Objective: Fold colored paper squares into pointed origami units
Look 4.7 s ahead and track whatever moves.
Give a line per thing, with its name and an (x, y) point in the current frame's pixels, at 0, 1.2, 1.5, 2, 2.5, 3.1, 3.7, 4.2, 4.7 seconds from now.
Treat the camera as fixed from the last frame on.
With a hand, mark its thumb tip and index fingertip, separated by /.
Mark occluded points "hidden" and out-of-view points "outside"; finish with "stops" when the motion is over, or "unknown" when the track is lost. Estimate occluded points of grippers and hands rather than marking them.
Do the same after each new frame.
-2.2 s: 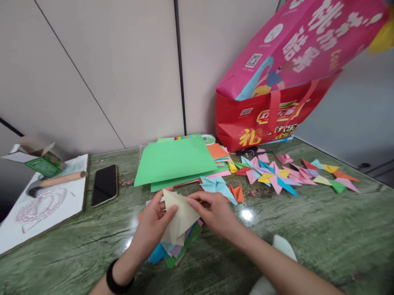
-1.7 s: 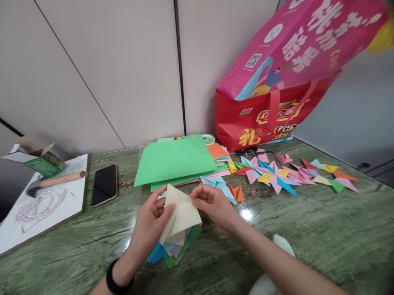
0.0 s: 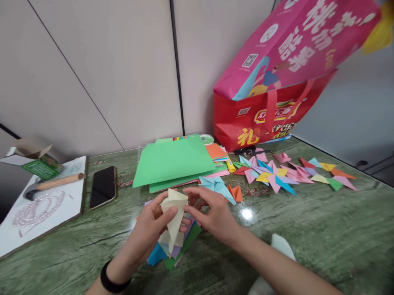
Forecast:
left hand: (182, 207)/(180, 192) (184, 208)/(176, 196) (182, 206)/(175, 195) (182, 206)/(177, 195) (183, 209)/(178, 194) (179, 207)/(176, 191) (183, 212)/(181, 196) (177, 213)/(183, 201) (180, 207)/(175, 197)
right hand: (186, 207)/(183, 194) (186, 205)/(179, 201) (186, 208)/(178, 203) (183, 210)/(178, 203) (184, 209)/(183, 201) (185, 210)/(180, 199) (186, 206)/(183, 199) (184, 198)/(185, 208) (184, 205)/(188, 209)

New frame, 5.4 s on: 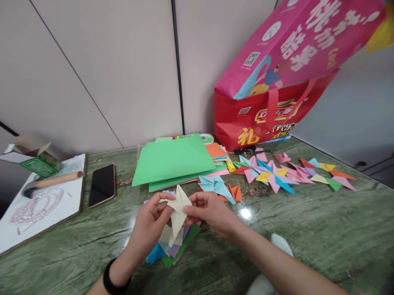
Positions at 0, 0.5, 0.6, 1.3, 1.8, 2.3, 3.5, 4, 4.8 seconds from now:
left hand: (177, 204)/(174, 201) (176, 201)/(173, 199) (178, 202)/(177, 199) (185, 214)/(184, 214) (182, 215)/(181, 211) (178, 208)/(177, 217) (178, 204)/(178, 208) (176, 209)/(180, 210) (182, 213)/(182, 214)

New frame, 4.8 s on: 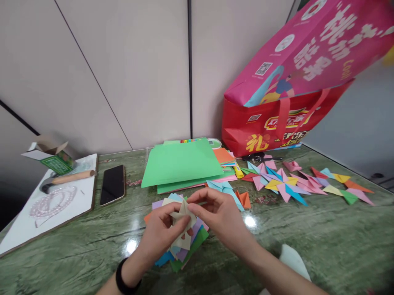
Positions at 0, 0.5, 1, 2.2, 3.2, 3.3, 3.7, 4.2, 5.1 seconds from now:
cream folded origami unit: (184, 215) (185, 214) (185, 206) (199, 190) (222, 188) (221, 187) (219, 181) stops
cream paper square: (182, 238) (182, 238) (182, 238) (182, 238) (181, 216) (180, 216) (181, 213) (180, 210) (193, 189)
light blue origami units: (225, 189) (225, 189) (225, 189) (225, 189) (233, 178) (232, 178) (235, 187) (230, 187) (230, 187)
left hand: (194, 216)/(193, 217) (197, 219)/(194, 225) (197, 218)/(192, 219) (189, 223)/(188, 214) (179, 235)/(184, 229) (179, 230)/(183, 228) (177, 218)/(179, 223) (171, 211)/(172, 216) (164, 192)/(161, 179)
right hand: (190, 206)/(190, 204) (188, 207)/(188, 201) (192, 211)/(185, 207) (201, 194)/(196, 192) (221, 192)/(217, 185) (222, 189)/(217, 182) (246, 186)/(239, 179) (225, 180)/(221, 174) (200, 203)/(195, 195)

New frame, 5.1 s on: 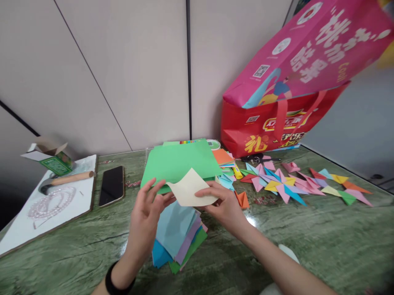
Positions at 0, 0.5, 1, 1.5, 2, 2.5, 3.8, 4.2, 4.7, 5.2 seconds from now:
cream paper square: (191, 189) (186, 201) (192, 198) (190, 203) stops
left hand: (163, 193)/(160, 180) (175, 201)/(176, 189) (180, 205)/(182, 192) (182, 207)/(178, 190) (180, 207)/(177, 195) (178, 204)/(176, 198) stops
right hand: (198, 204)/(194, 196) (194, 211)/(193, 207) (193, 205)/(201, 189) (195, 203)/(195, 193) (195, 203)/(194, 193) (194, 203)/(193, 195) (194, 205)/(193, 197) (194, 204)/(193, 197) (193, 204)/(194, 197) (193, 205)/(196, 195)

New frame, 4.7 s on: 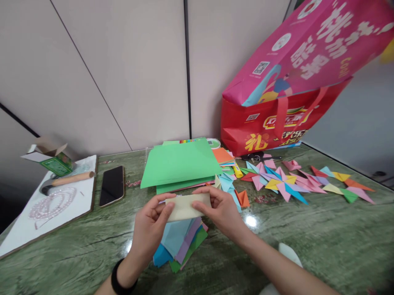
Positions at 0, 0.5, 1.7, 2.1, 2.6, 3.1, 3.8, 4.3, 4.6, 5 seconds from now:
left hand: (176, 203)/(174, 198) (175, 203)/(175, 196) (172, 204)/(175, 198) (174, 206)/(178, 201) (180, 204)/(180, 196) (190, 216)/(186, 204) (190, 216)/(188, 206) (190, 214)/(189, 208) (188, 212)/(189, 207) (188, 211)/(187, 213)
right hand: (193, 204)/(193, 197) (193, 204)/(196, 194) (196, 200)/(199, 194) (195, 201)/(195, 203) (196, 202)/(195, 206) (195, 199)/(194, 204) (195, 199)/(195, 206) (196, 199)/(197, 205) (198, 198)/(200, 204) (198, 197)/(200, 203)

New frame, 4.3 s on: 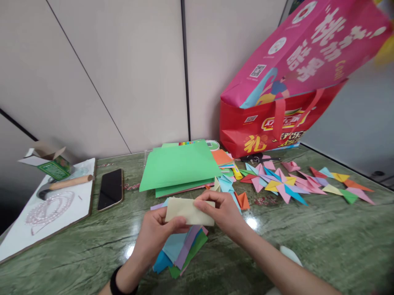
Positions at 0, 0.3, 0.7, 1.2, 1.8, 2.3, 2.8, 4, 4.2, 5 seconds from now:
left hand: (189, 218)/(188, 211) (187, 216)/(189, 210) (187, 215)/(187, 216) (187, 219)/(189, 204) (179, 211)/(185, 202) (178, 212)/(186, 202) (176, 211)/(182, 200) (180, 212)/(187, 201) (178, 210)/(185, 200) (189, 217)/(176, 192)
right hand: (195, 202)/(196, 208) (198, 201)/(199, 207) (198, 200)/(199, 206) (194, 207)/(196, 213) (191, 220)/(191, 201) (191, 217)/(190, 209) (190, 214)/(192, 207) (193, 219)/(196, 201) (198, 211)/(202, 195) (195, 205)/(196, 197)

